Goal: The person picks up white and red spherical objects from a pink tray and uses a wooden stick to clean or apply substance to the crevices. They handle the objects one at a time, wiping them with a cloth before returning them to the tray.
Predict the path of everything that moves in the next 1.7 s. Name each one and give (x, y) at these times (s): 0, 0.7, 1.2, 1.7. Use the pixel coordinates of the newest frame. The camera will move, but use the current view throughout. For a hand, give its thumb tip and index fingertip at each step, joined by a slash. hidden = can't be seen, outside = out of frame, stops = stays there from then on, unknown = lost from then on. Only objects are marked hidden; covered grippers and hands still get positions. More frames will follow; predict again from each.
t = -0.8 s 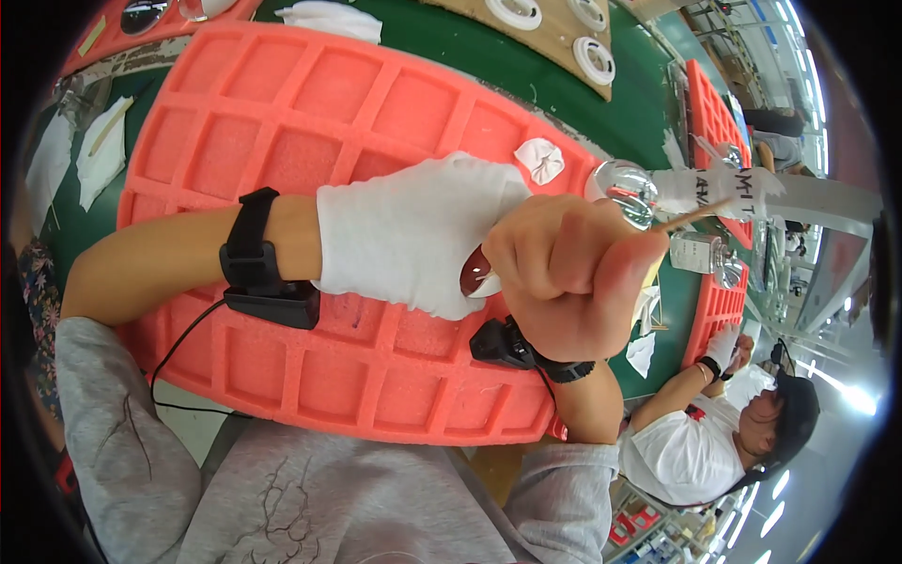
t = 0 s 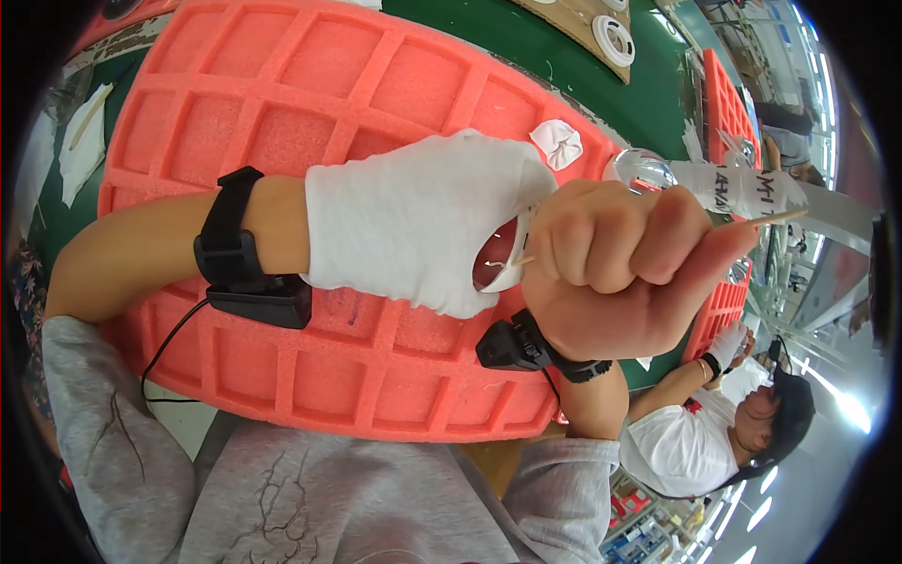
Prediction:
white and red spherical object: (502, 255) (503, 266) (479, 275) (496, 256)
thin wooden stick: (705, 230) (703, 304) (708, 300) (713, 296)
left hand: (485, 263)/(490, 232) (491, 271)/(508, 244) (489, 270)/(499, 238) (491, 266)/(510, 234)
right hand: (747, 244)/(635, 290) (764, 335)/(626, 319) (744, 213)/(642, 264) (736, 317)/(600, 319)

